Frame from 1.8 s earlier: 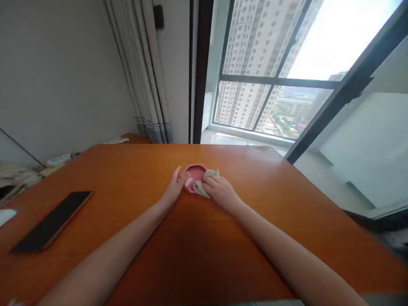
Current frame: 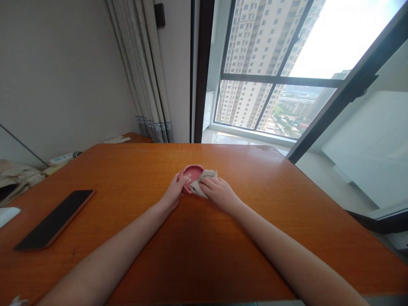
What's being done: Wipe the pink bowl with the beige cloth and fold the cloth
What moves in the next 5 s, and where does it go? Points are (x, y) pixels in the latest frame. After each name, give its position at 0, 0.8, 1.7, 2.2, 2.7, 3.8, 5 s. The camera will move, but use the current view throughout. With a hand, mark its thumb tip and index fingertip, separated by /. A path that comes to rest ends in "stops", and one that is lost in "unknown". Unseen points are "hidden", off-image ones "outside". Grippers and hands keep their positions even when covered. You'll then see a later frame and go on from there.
pink bowl: (193, 178) (195, 176) (190, 179) (185, 177) (200, 190) (203, 183) (204, 185)
beige cloth: (203, 183) (206, 182) (205, 185) (201, 185) (214, 180) (218, 174) (219, 171)
left hand: (192, 175)/(191, 172) (188, 171)/(183, 166) (183, 170)/(191, 170) (180, 170)/(190, 169) (193, 176)/(199, 173) (195, 178)/(196, 169) (197, 178)/(199, 177)
right hand: (202, 191)/(200, 189) (204, 187)/(203, 190) (204, 195)/(198, 184) (201, 190)/(197, 178) (211, 180)/(206, 171) (215, 177)/(209, 167) (218, 175)/(210, 169)

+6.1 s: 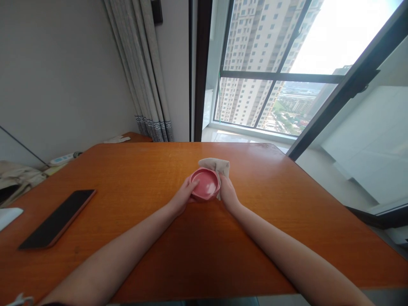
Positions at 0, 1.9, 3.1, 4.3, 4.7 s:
pink bowl: (205, 184) (190, 174) hidden (255, 171) (256, 172)
beige cloth: (217, 168) (205, 189) (196, 199) stops
left hand: (197, 178)/(199, 175) (187, 174)/(183, 168) unknown
right hand: (218, 170)/(209, 170) (207, 180)/(199, 179) (205, 181)/(204, 181) (267, 168)/(262, 164) (270, 165)/(267, 159)

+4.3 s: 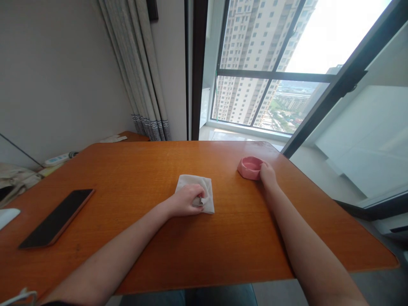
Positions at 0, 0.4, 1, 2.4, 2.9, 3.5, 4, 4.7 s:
beige cloth: (196, 193) (196, 195) (181, 186) (189, 185) (190, 183) (190, 183) (191, 184) (190, 180)
left hand: (202, 207)/(203, 200) (194, 180)/(192, 182) (157, 168)/(156, 168) (166, 184)/(168, 178) (166, 181)/(166, 172) (166, 183)/(168, 175) (164, 186)/(167, 180) (164, 177)/(162, 174)
right hand: (262, 165)/(257, 161) (264, 163)/(262, 157) (207, 190)/(212, 193) (211, 180)/(209, 178) (217, 181)/(218, 170) (217, 182)/(216, 174) (220, 186)/(215, 182) (211, 182)/(217, 171)

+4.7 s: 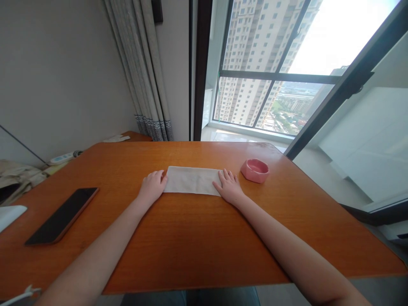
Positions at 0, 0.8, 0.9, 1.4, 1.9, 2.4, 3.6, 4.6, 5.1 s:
pink bowl: (255, 171) (255, 171) (255, 171) (255, 171) (255, 171) (255, 171) (247, 166) (138, 169) (139, 170)
beige cloth: (193, 180) (196, 181) (196, 181) (200, 182) (258, 209) (290, 206) (290, 206) (275, 206) (256, 209)
left hand: (167, 176)/(165, 174) (203, 195)/(208, 195) (204, 195)/(209, 195) (191, 177)/(195, 177) (201, 196)/(203, 185) (200, 195)/(203, 187) (202, 194)/(203, 193) (144, 178)/(140, 175) (147, 175)/(144, 166)
right hand: (213, 182)/(219, 172) (208, 190)/(207, 176) (209, 190)/(209, 174) (203, 191)/(198, 184) (254, 211)/(252, 191) (236, 183)/(233, 169) (242, 170)/(246, 175) (273, 192)/(270, 186) (244, 199)/(245, 194)

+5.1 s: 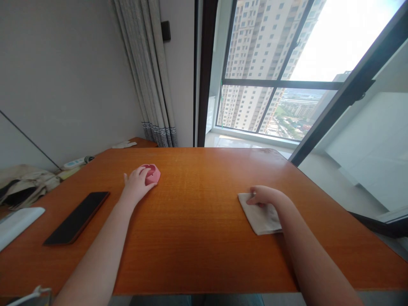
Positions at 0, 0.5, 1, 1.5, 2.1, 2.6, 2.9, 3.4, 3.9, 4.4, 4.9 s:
pink bowl: (149, 175) (147, 176) (147, 176) (147, 176) (147, 176) (147, 176) (147, 176) (147, 176) (147, 174) (195, 180) (201, 186)
beige cloth: (261, 214) (215, 210) (136, 213) (121, 212) stops
left hand: (155, 180)/(152, 171) (210, 222)/(213, 204) (136, 212)/(134, 211) (145, 201)/(149, 195) (209, 196)/(213, 195) (209, 196)/(213, 194) (209, 195)/(213, 193) (192, 176)/(195, 168) (158, 179)/(153, 177) (200, 193)/(196, 192) (205, 201)/(202, 197)
right hand: (249, 204)/(250, 200) (228, 181)/(226, 176) (222, 186)/(218, 184) (218, 187)/(215, 184) (208, 191)/(203, 188) (208, 191)/(202, 187) (208, 191)/(202, 188) (207, 182)/(204, 179) (207, 179)/(205, 179) (214, 173)/(210, 173) (209, 177)/(205, 175)

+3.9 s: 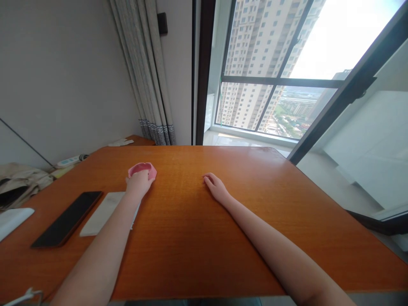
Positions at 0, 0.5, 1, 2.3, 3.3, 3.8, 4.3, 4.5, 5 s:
pink bowl: (142, 173) (191, 180) (198, 185) (198, 187) (196, 185) (190, 182) (189, 179) (190, 178) (192, 175)
beige cloth: (108, 213) (108, 213) (108, 213) hidden (202, 185) (196, 185) (199, 186) (199, 186) (201, 183)
left hand: (153, 178)/(149, 176) (197, 193)/(193, 192) (202, 201)/(199, 197) unknown
right hand: (205, 178)/(203, 178) (212, 172)/(207, 172) (206, 176)/(202, 174) (207, 175)/(206, 170) (195, 203)/(199, 197) (192, 196)/(192, 198) (195, 193)/(195, 195) (196, 193)/(194, 194) (198, 191)/(196, 192)

